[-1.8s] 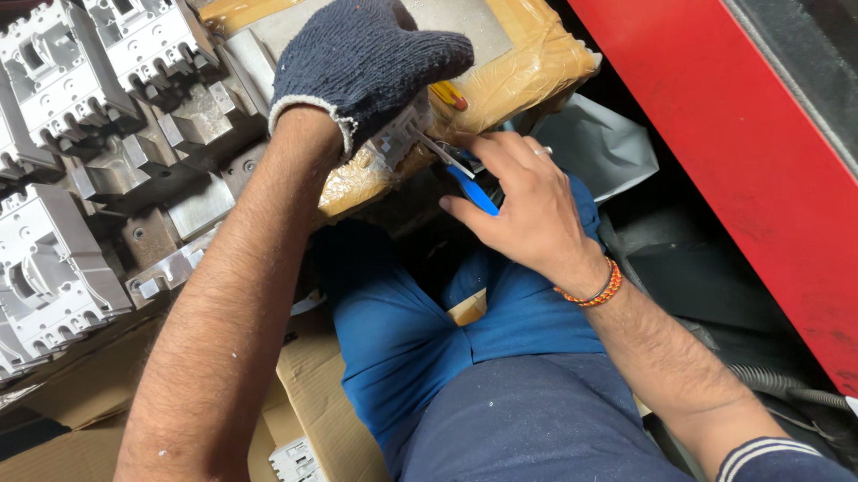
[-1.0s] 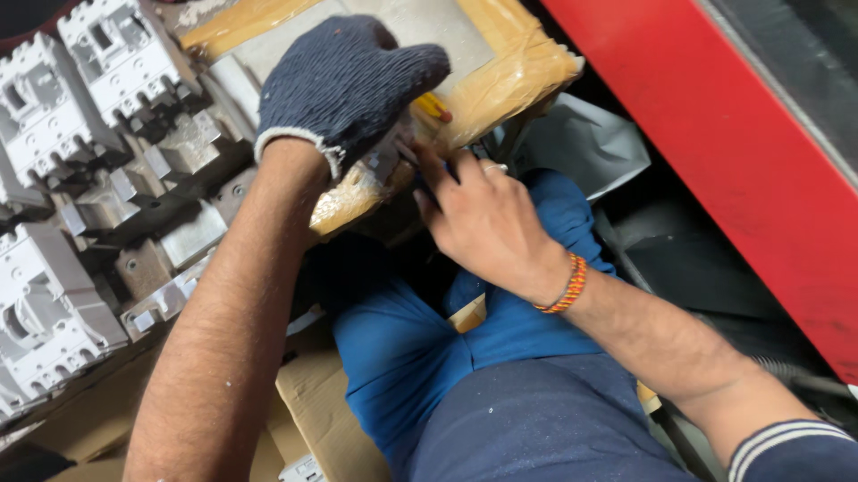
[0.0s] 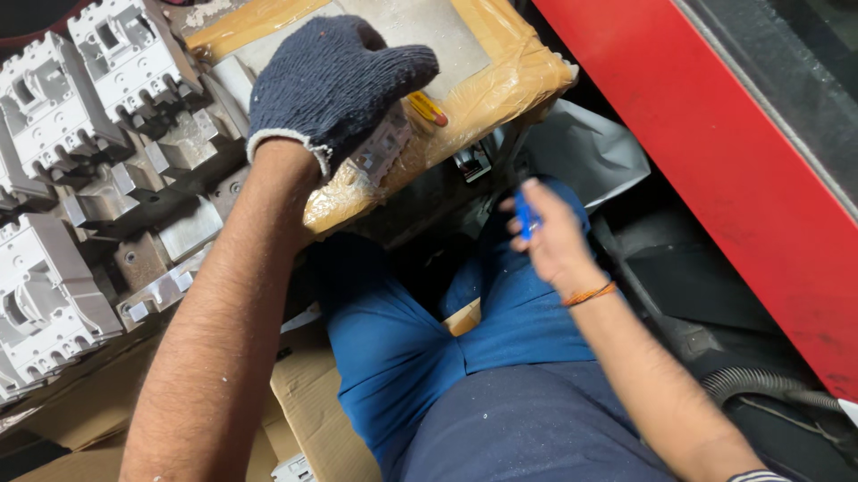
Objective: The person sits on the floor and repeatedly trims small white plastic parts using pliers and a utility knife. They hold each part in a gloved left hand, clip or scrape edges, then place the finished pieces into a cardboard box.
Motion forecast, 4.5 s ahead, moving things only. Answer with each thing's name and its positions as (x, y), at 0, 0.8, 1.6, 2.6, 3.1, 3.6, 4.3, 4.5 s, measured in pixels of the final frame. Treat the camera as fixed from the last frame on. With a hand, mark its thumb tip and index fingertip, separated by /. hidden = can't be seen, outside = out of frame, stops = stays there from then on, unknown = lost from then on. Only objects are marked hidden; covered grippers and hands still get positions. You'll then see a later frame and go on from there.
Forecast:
white plastic breaker housing: (381, 143) (387, 170) (385, 307) (397, 301) (393, 304) (393, 303) (377, 152) (374, 146)
blue-handled cutting pliers: (524, 208) (439, 266) (448, 249) (433, 30) stops
small flat metal file with wooden handle: hidden (392, 93) (392, 93) (377, 81) (390, 110) (413, 201) (432, 276) (429, 278)
left hand: (427, 66)/(378, 72) (415, 186)/(376, 118) (372, 317)/(360, 291) (358, 291)/(372, 288) (356, 293)/(368, 293) (350, 291)/(363, 268) (427, 106)/(388, 85) (419, 92)/(379, 93)
right hand: (535, 185)/(522, 193) (427, 275)/(429, 268) (434, 265)/(437, 228) (386, 100)/(408, 91) (404, 113)/(418, 114) (443, 264)/(442, 279) (430, 276)/(442, 292) (430, 278)/(443, 295)

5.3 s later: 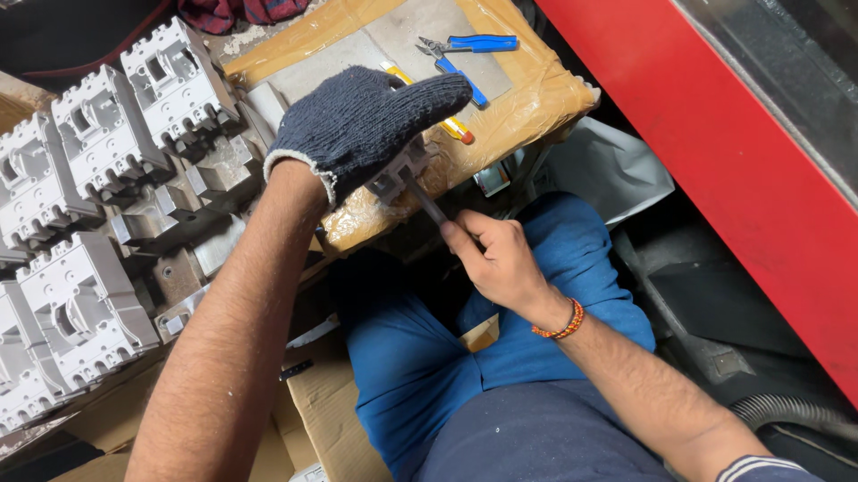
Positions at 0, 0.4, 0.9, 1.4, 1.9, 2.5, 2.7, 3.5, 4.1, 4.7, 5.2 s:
white plastic breaker housing: (398, 169) (401, 176) (397, 170) (392, 169) (388, 170) (391, 169) (394, 173) (395, 172) (405, 128) (397, 171) (398, 171)
small flat metal file with wooden handle: (438, 217) (410, 189) (407, 189) (405, 185) (403, 184) (447, 278) (447, 278) (446, 280) stops
left hand: (453, 96)/(402, 133) (461, 114)/(410, 167) (444, 126)/(420, 128) (427, 135)/(436, 122) (430, 123)/(412, 125) (442, 122)/(400, 137) (435, 130)/(393, 113) (391, 203)/(370, 145) (413, 143)/(398, 35) (437, 129)/(400, 120) (446, 125)/(414, 129)
right hand: (446, 226)/(459, 246) (410, 185)/(420, 206) (408, 185)/(422, 212) (405, 182)/(414, 196) (403, 182)/(407, 196) (448, 278)/(456, 295) (448, 278)/(453, 293) (444, 282)/(455, 291) (443, 283)/(454, 296) stops

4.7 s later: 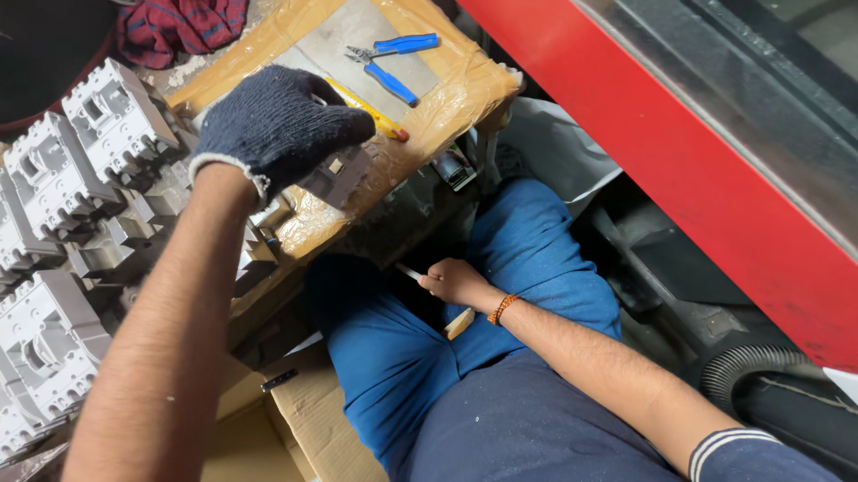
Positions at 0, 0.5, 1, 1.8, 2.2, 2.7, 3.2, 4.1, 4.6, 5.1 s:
small flat metal file with wooden handle: (422, 278) (420, 280) (421, 274) (385, 208) (353, 190) (352, 188) (355, 192) (350, 186) (351, 186) (428, 278)
left hand: (363, 127)/(332, 124) (368, 122)/(347, 130) (371, 120)/(346, 122) (374, 116)/(352, 120) (367, 122)/(348, 132) (358, 122)/(345, 129) stops
right hand: (420, 279)/(434, 291) (418, 283)/(434, 293) (422, 276)/(427, 283) (395, 219)/(411, 241) (354, 186)/(358, 194) (360, 193)/(372, 214) (365, 201)/(384, 219) (356, 187)/(361, 200) (359, 195)/(368, 206) (430, 276)/(437, 288)

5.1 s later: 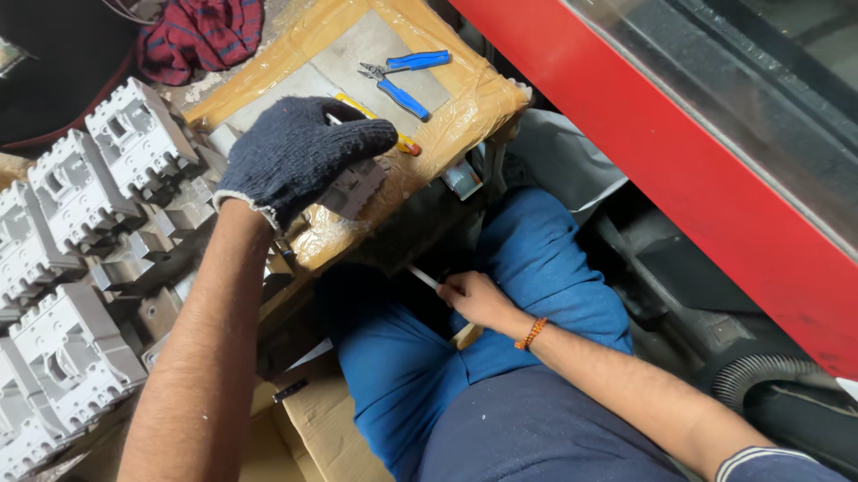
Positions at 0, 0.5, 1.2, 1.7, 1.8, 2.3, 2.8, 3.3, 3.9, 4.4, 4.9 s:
white plastic breaker housing: (351, 187) (399, 270) (396, 338) (402, 338) (404, 337) (404, 335) (405, 334) (406, 335) (414, 345) (439, 359) (363, 357)
yellow utility knife: (375, 120) (375, 120) (375, 120) (375, 120) (375, 120) (375, 120) (367, 116) (485, 180) (489, 303) (480, 308) (483, 338)
small flat metal file with wooden handle: (438, 288) (443, 273) (439, 249) (363, 128) (361, 143) (376, 144) stops
left hand: (385, 139)/(363, 140) (414, 290)/(387, 250) (352, 331)/(373, 319) (389, 353)/(383, 324) (380, 345)/(383, 320) (360, 332)/(382, 314) (362, 329)/(382, 312) (361, 331)/(383, 310) (372, 352)/(393, 322) (453, 388)/(426, 316) (359, 378)/(366, 326)
right hand: (440, 286)/(447, 298) (445, 273)/(454, 294) (444, 264)/(452, 271) (360, 149)/(378, 148) (360, 153)/(378, 148) (359, 101)/(379, 101) (368, 112)/(385, 108) (487, 171)/(489, 163) (472, 320)/(468, 319) (455, 327)/(465, 331) (463, 338)/(450, 323)

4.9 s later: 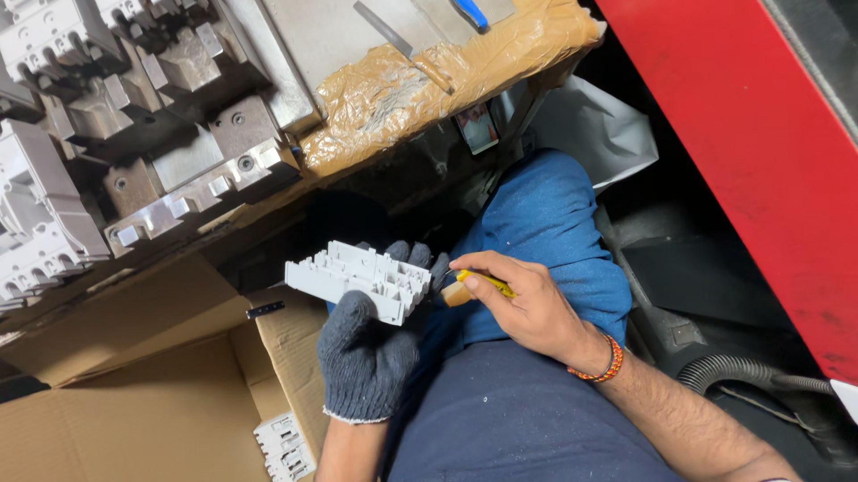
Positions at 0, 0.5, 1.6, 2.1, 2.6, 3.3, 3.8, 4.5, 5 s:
white plastic breaker housing: (359, 280) (367, 280) (362, 280) (355, 274) (367, 271) (370, 263) (386, 284) (466, 341) (469, 346)
yellow utility knife: (491, 284) (478, 284) (472, 287) (465, 296) (474, 301) (465, 398) (497, 283) (487, 272) (470, 288)
left hand: (353, 299)/(365, 250) (353, 290)/(377, 250) (353, 296)/(370, 249) (350, 291)/(370, 244) (360, 276)/(398, 240) (394, 281)/(388, 238) (373, 290)/(395, 242) (462, 336)/(475, 319) (470, 341)/(480, 324)
right hand: (470, 280)/(457, 263) (455, 281)/(456, 269) (453, 285)/(452, 274) (444, 296)/(447, 285) (451, 304)/(450, 292) (450, 423)/(439, 408) (473, 278)/(463, 269) (488, 282)/(470, 263) (473, 295)/(454, 280)

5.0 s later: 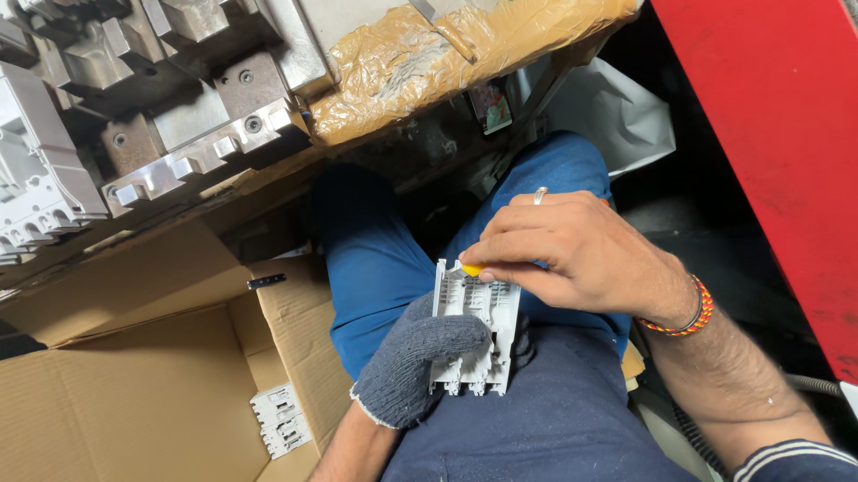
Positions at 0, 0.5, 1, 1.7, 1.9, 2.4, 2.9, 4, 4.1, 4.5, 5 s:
white plastic breaker housing: (475, 328) (476, 328) (471, 324) (452, 309) (426, 297) (417, 325) (428, 332) (441, 343) (440, 342) (429, 328) (384, 271)
yellow utility knife: (483, 269) (487, 207) (518, 251) (540, 220) (513, 240) (477, 293) (470, 307) (469, 319) (466, 317) (461, 304) (479, 278)
left hand: (477, 323)/(486, 306) (470, 316)/(481, 305) (473, 320)/(490, 295) (436, 289)/(478, 273) (373, 263)/(427, 245) (401, 287)/(433, 282) (419, 287)/(434, 287) (451, 309)/(459, 293) (446, 304)/(457, 295) (421, 281)/(440, 282) (341, 250)/(383, 207)
right hand: (485, 276)/(466, 260) (485, 210)/(483, 191) (527, 263)/(511, 248) (521, 221)/(512, 205) (510, 242)/(491, 227) (486, 301)/(464, 283) (488, 314)/(468, 298) (487, 324)/(468, 311) (488, 323)/(469, 312) (476, 311)/(457, 299) (490, 290)/(473, 261)

